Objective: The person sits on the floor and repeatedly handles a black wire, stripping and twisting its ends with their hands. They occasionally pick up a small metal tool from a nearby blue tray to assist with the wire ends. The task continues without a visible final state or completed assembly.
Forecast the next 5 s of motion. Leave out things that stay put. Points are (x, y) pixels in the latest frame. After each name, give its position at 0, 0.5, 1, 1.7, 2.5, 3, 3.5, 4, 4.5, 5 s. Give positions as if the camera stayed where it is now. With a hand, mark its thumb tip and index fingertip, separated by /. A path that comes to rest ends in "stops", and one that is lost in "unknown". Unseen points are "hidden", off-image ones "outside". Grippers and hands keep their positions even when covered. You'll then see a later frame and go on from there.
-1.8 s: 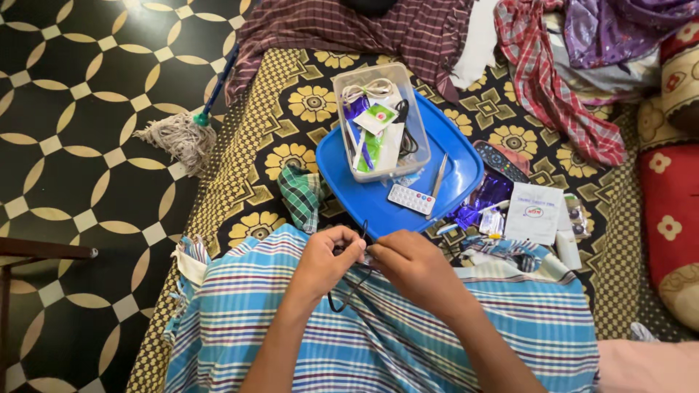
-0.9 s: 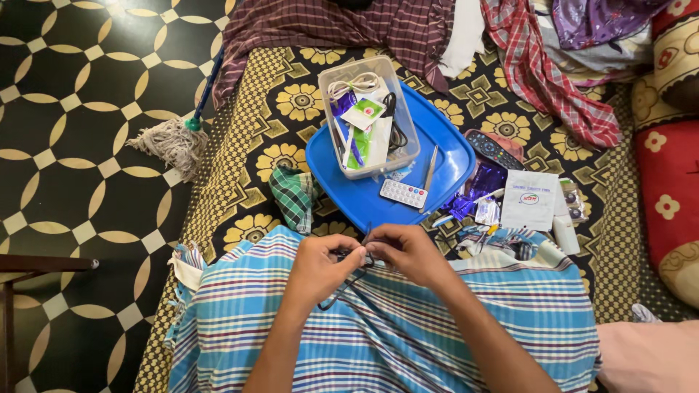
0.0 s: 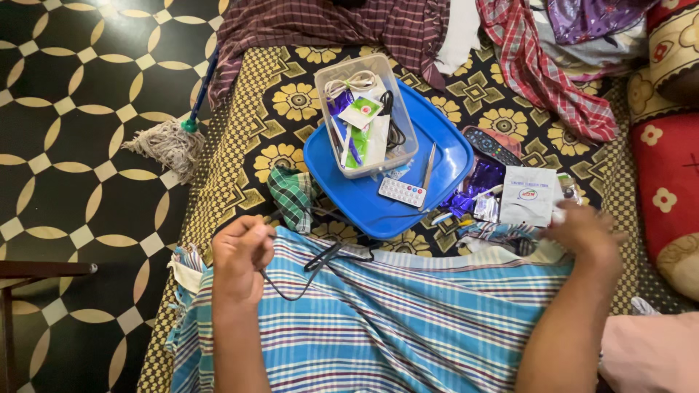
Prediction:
black cable with colored plugs: (323, 258) (356, 264) (357, 256) (351, 255) (355, 263) (349, 261) (346, 257) (347, 262) (343, 265) (352, 262)
left hand: (266, 229)/(268, 230) (355, 267)/(348, 263) (353, 248)/(348, 244) (341, 243)/(343, 248) (353, 258)/(347, 262) (327, 255)/(325, 260) (318, 255)/(318, 259) (331, 254)/(327, 259) (335, 246)/(337, 254) (349, 256)/(346, 254)
right hand: (537, 229)/(558, 202) (363, 261)/(362, 249) (363, 253)/(368, 243) (362, 250)/(362, 222) (358, 260)/(348, 218) (456, 214)/(460, 158) (532, 212)/(556, 178) (515, 213)/(519, 214) (360, 270)/(347, 248) (356, 255)/(354, 263)

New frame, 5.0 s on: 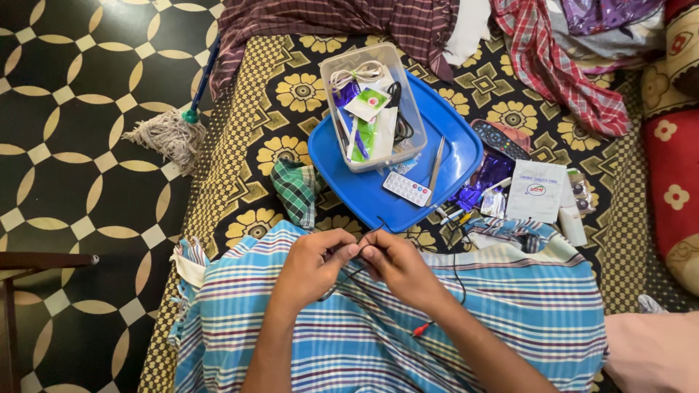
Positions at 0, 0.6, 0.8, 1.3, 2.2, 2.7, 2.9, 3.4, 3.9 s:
black cable with colored plugs: (358, 257) (362, 258) (340, 256) (339, 253) (363, 257) (362, 254) (364, 260) (355, 258) (333, 258)
left hand: (356, 250)/(353, 248) (350, 265)/(344, 266) (309, 261)/(308, 263) (289, 249)/(289, 256) (359, 251)/(352, 252) (355, 248)/(358, 251) (363, 253)/(362, 257) (332, 245)/(330, 250) (270, 233)/(276, 235)
right hand: (363, 250)/(361, 257) (397, 221)/(403, 220) (445, 196)/(447, 193) (585, 196)/(594, 196) (368, 256)/(370, 247) (372, 257)/(368, 251) (374, 258)/(370, 248) (394, 257)/(391, 249) (510, 239)/(514, 221)

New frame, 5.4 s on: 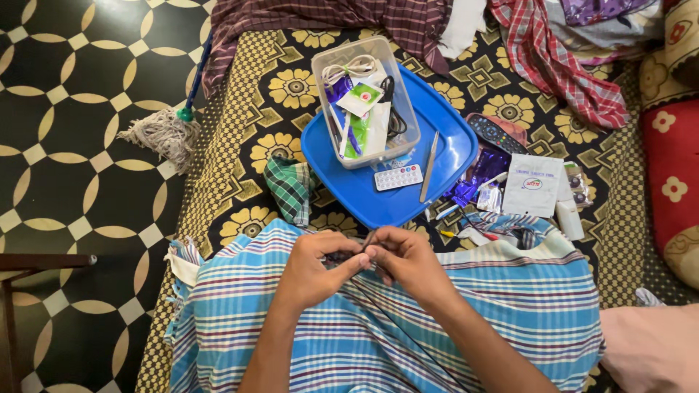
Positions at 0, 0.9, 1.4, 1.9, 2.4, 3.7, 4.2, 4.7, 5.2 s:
black cable with colored plugs: (365, 258) (350, 263) (359, 260) (360, 263) (352, 254) (358, 256) (358, 260) (331, 256) (329, 252)
left hand: (366, 262)/(364, 256) (332, 252)/(328, 254) (356, 251)/(353, 252) (357, 249)/(360, 250) (339, 240)/(339, 244) (351, 244)/(352, 245) (361, 254)/(357, 246) (303, 243)/(303, 245) (273, 224)/(275, 228)
right hand: (369, 248)/(367, 254) (481, 221)/(490, 212) (366, 251)/(368, 245) (367, 255)/(367, 253) (373, 262)/(370, 255) (366, 250)/(361, 265) (366, 247)/(364, 262) (451, 234)/(449, 231) (519, 236)/(539, 214)

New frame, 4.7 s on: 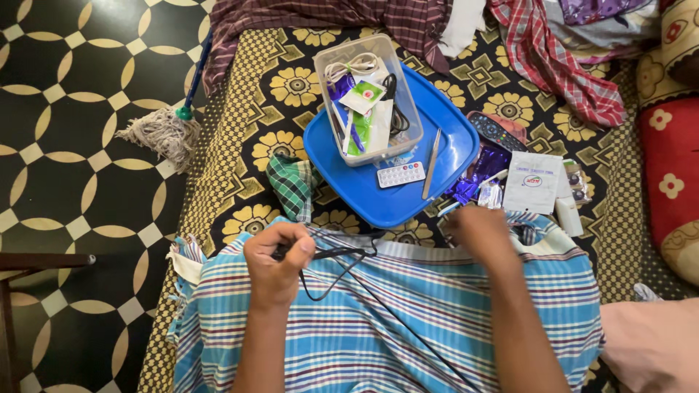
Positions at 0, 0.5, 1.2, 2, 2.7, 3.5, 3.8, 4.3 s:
black cable with colored plugs: (333, 252) (331, 249) (365, 254) (362, 250) (359, 259) (334, 253) (364, 250) (363, 251)
left hand: (307, 239)/(306, 242) (276, 221)/(278, 225) (365, 248)/(359, 245) (361, 237)/(355, 234) (350, 246)/(347, 245) (320, 231)/(319, 230) (358, 244)/(355, 241) (358, 243)/(356, 240)
right hand: (453, 230)/(450, 227) (520, 232)/(540, 210) (374, 247)/(380, 236) (383, 248)/(362, 236) (382, 239)/(420, 177) (544, 183)/(546, 194) (376, 246)/(377, 233) (378, 253)/(370, 240)

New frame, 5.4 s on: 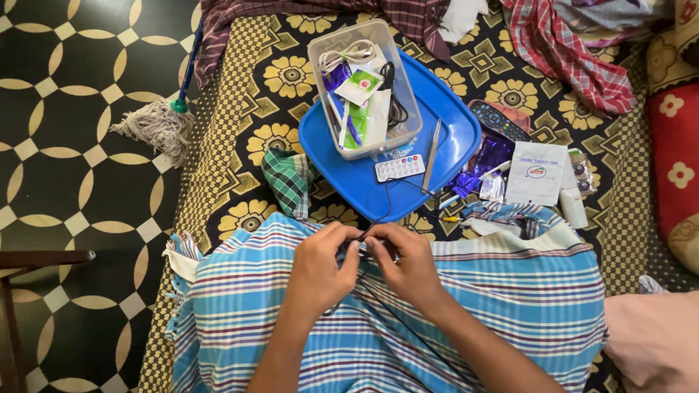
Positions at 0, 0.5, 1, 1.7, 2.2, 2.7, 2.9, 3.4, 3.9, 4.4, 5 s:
black cable with colored plugs: (363, 246) (361, 246) (328, 251) (365, 254) (362, 246) (363, 251) (357, 253) (330, 246) (364, 246) (367, 255) (331, 253)
left hand: (360, 245)/(359, 235) (354, 240)/(348, 241) (280, 228)/(280, 229) (363, 249)/(354, 249) (356, 241)/(355, 242) (359, 252)/(357, 255) (337, 258)/(333, 262) (310, 235)/(311, 239) (360, 241)/(360, 247) (370, 265)/(362, 258) (278, 249)/(281, 257)
right hand: (369, 241)/(370, 237) (370, 242)/(364, 240) (513, 211)/(516, 197) (372, 252)/(378, 242) (374, 244)/(367, 244) (368, 264)/(362, 246) (383, 240)/(371, 226) (478, 198)/(486, 180) (376, 257)/(369, 245) (376, 245)/(376, 267) (452, 240)/(453, 237)

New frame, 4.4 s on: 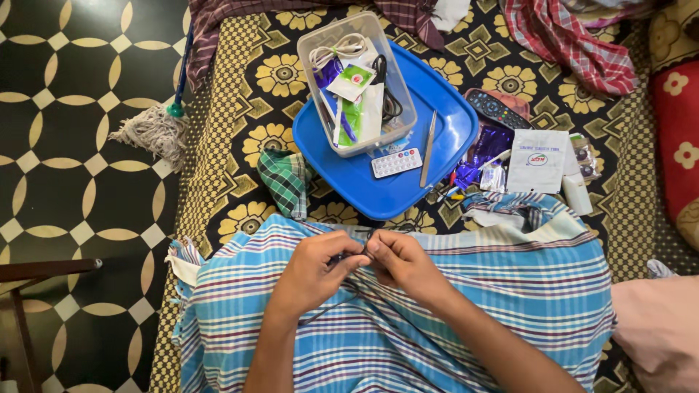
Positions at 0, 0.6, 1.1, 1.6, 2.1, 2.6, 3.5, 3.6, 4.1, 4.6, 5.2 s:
black cable with colored plugs: (365, 251) (329, 250) (361, 248) (369, 251) (363, 246) (365, 240) (337, 246) (340, 248) (357, 261) (368, 275) (371, 284)
left hand: (368, 261)/(360, 254) (274, 248)/(278, 256) (355, 256)/(349, 262) (362, 248)/(356, 250) (358, 250)/(351, 254) (371, 250)/(363, 258) (312, 234)/(310, 253) (323, 234)/(319, 253) (351, 253)/(349, 271) (371, 286)/(356, 288) (359, 299)/(347, 311)
right hand: (374, 241)/(375, 262) (453, 232)/(454, 228) (386, 245)/(383, 222) (378, 241)/(371, 248) (373, 250)/(360, 208) (373, 247)/(370, 236) (460, 222)/(465, 170) (438, 224)/(436, 183) (371, 264)/(362, 248) (372, 271)/(382, 277) (472, 210)/(472, 204)

